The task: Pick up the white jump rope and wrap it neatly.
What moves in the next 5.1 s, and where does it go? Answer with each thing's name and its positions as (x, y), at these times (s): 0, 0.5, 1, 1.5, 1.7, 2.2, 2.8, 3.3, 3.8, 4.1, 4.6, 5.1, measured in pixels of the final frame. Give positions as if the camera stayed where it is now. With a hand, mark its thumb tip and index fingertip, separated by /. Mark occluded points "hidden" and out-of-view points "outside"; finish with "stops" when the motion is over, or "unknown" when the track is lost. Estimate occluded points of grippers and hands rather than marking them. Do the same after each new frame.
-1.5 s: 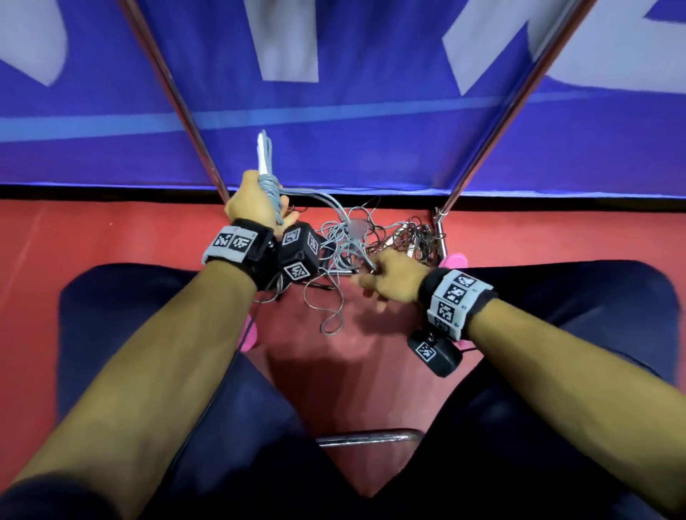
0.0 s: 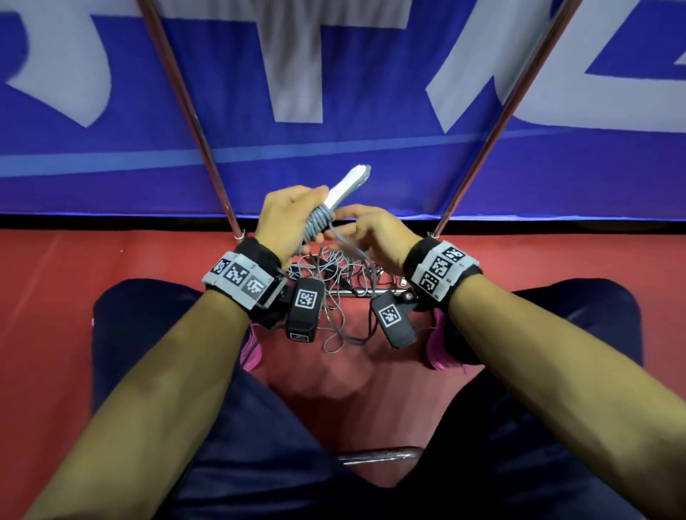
white-handled jump rope with gray cord: (319, 218) (326, 234) (335, 242) (343, 256) (345, 254) (332, 226) (336, 223) (312, 218) (341, 247) (332, 243) (335, 247) (332, 239)
left hand: (324, 190)/(328, 207) (326, 211)/(319, 231) (333, 229)/(315, 249) (348, 226)/(321, 242) (356, 223)/(327, 247) (338, 197)/(340, 212) (337, 201)/(327, 226) (325, 208)/(310, 226) (364, 249)/(345, 251) (360, 235)/(336, 249) (348, 222)/(338, 246) (346, 206)/(341, 234)
right hand: (352, 238)/(333, 223) (329, 243)/(336, 239) (347, 278)/(347, 266) (348, 251)/(370, 244) (353, 240)/(365, 240) (353, 220)/(352, 230) (336, 233)/(351, 240) (342, 238)/(349, 238) (354, 241)/(371, 237) (363, 214)/(372, 215) (358, 219)/(350, 199) (360, 220)/(349, 220)

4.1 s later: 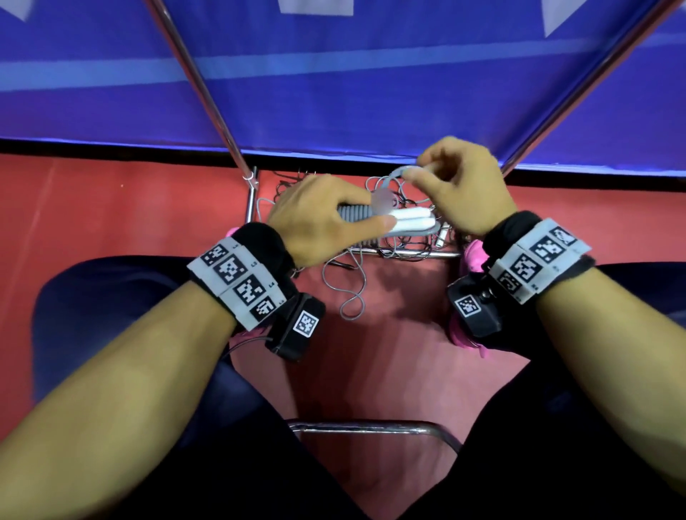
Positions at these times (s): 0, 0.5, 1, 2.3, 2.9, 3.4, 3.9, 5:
white-handled jump rope with gray cord: (355, 217) (358, 227) (354, 214) (328, 178) (321, 158) (365, 204) (394, 237) (367, 221)
left hand: (396, 215)/(360, 226) (379, 192)/(363, 221) (378, 168)/(368, 208) (341, 166)/(323, 185) (332, 141)/(316, 166) (363, 188)/(337, 204) (428, 231)/(385, 244) (387, 173)/(392, 220)
right hand: (403, 173)/(417, 174) (395, 182)/(386, 150) (398, 184)/(382, 183) (391, 212)/(396, 220) (391, 190)/(398, 236) (387, 190)/(400, 219) (412, 178)/(423, 202) (375, 207)/(385, 212)

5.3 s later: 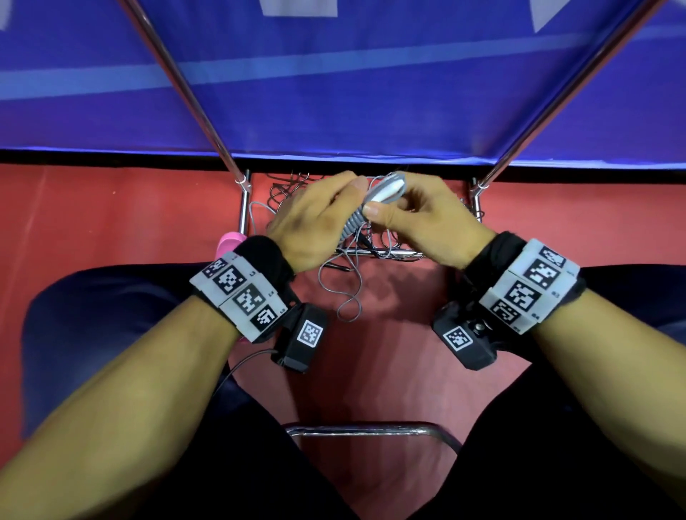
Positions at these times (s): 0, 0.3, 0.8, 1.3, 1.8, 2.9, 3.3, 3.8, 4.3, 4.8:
white-handled jump rope with gray cord: (355, 220) (352, 216) (358, 213) (360, 211) (392, 262) (359, 207) (365, 179) (363, 192) (346, 207) (344, 216)
left hand: (364, 175)/(350, 208) (367, 165)/(339, 213) (357, 177)/(346, 213) (350, 190)/(326, 224) (380, 247)/(371, 262) (378, 210)/(374, 188) (373, 156)/(352, 201) (365, 176)/(342, 208) (344, 170)/(346, 203) (351, 158)/(379, 198)
right hand: (359, 204)/(362, 207) (355, 195)/(369, 200) (358, 199)/(389, 224) (368, 238)/(373, 231) (384, 242)/(424, 232) (394, 200)/(403, 211) (375, 205)/(401, 224) (400, 209)/(397, 221) (398, 174)/(408, 112) (388, 175)/(391, 145)

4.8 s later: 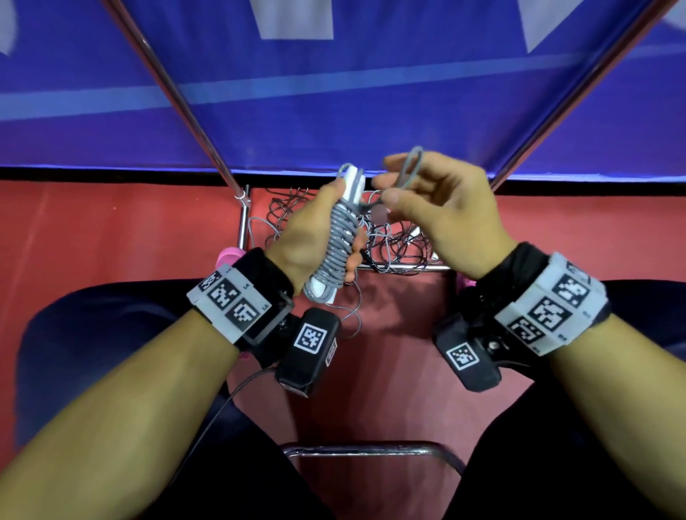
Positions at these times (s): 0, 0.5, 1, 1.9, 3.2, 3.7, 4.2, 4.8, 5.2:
white-handled jump rope with gray cord: (340, 236) (351, 230) (357, 238) (345, 231) (358, 207) (359, 202) stops
left hand: (347, 178)/(375, 217) (351, 175)/(368, 183) (361, 181)/(379, 182) (359, 179)/(372, 178) (373, 198)/(365, 183) (365, 202)/(353, 192) (371, 200)/(356, 190) (364, 208)/(365, 184) (366, 200)/(369, 182)
right hand: (383, 195)/(386, 165) (384, 175)/(392, 160) (391, 197)/(404, 202) (379, 188)/(392, 205) (365, 195)/(366, 178) (365, 189)/(384, 199) (366, 190)/(378, 176) (358, 192)/(370, 187) (371, 191)/(388, 175)

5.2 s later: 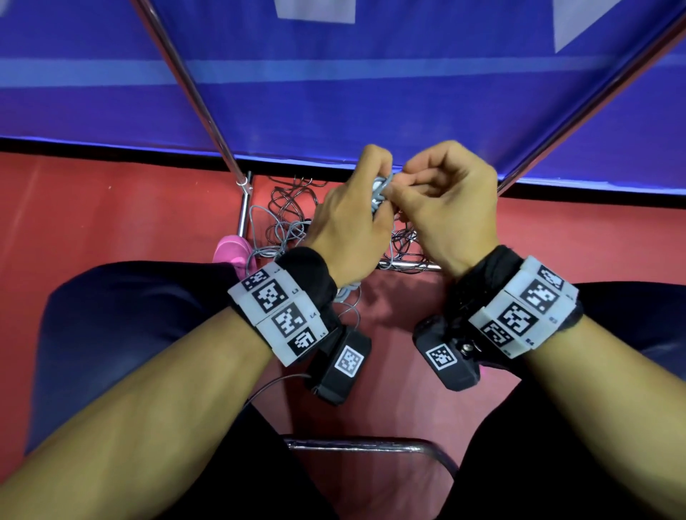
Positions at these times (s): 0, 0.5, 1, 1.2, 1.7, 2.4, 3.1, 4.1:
white-handled jump rope with gray cord: (378, 197) (374, 191) (382, 197) (381, 203) (356, 203) (360, 196) (424, 172) hidden
left hand: (382, 198)/(387, 179) (360, 211)/(369, 169) (374, 227)/(379, 181) (373, 227)/(379, 182) (356, 207)/(351, 207) (356, 209)/(351, 198) (503, 106)/(447, 87) unknown
right hand: (388, 189)/(409, 173) (367, 172)/(403, 196) (380, 210)/(402, 191) (385, 212)/(391, 211) (372, 226)/(385, 242) (358, 223)/(388, 248) outside/(462, 80) unknown

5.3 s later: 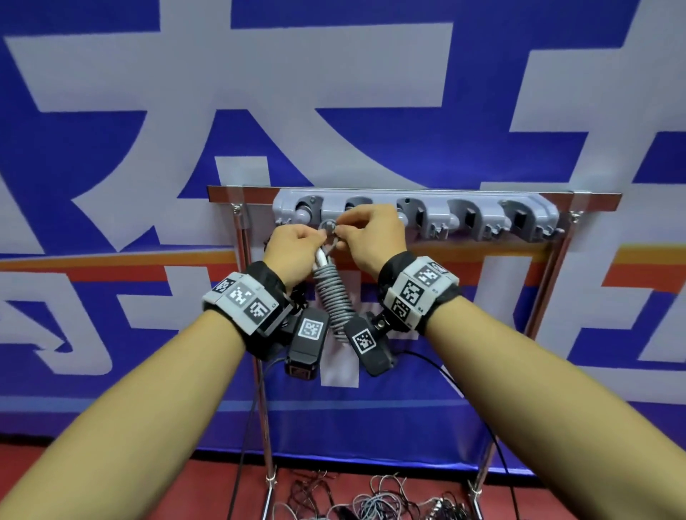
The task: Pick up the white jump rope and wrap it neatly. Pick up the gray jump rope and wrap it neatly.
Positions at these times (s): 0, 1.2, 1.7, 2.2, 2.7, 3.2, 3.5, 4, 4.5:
gray jump rope with black handles: (377, 504) (377, 504) (377, 504) (359, 518) (366, 498) (372, 456) (374, 439) (381, 412) (409, 376)
left hand: (327, 228)/(330, 248) (346, 493)/(349, 494) outside outside (329, 512)/(329, 505) (375, 454)/(376, 471) (381, 381)/(387, 403) (375, 308)/(386, 331) (369, 339)/(367, 363)
right hand: (339, 229)/(334, 227) (393, 510)/(392, 512) outside outside (383, 473)/(397, 484) (405, 395)/(426, 399) (442, 353)/(447, 343) (362, 458)/(372, 470) (395, 339)/(397, 355)

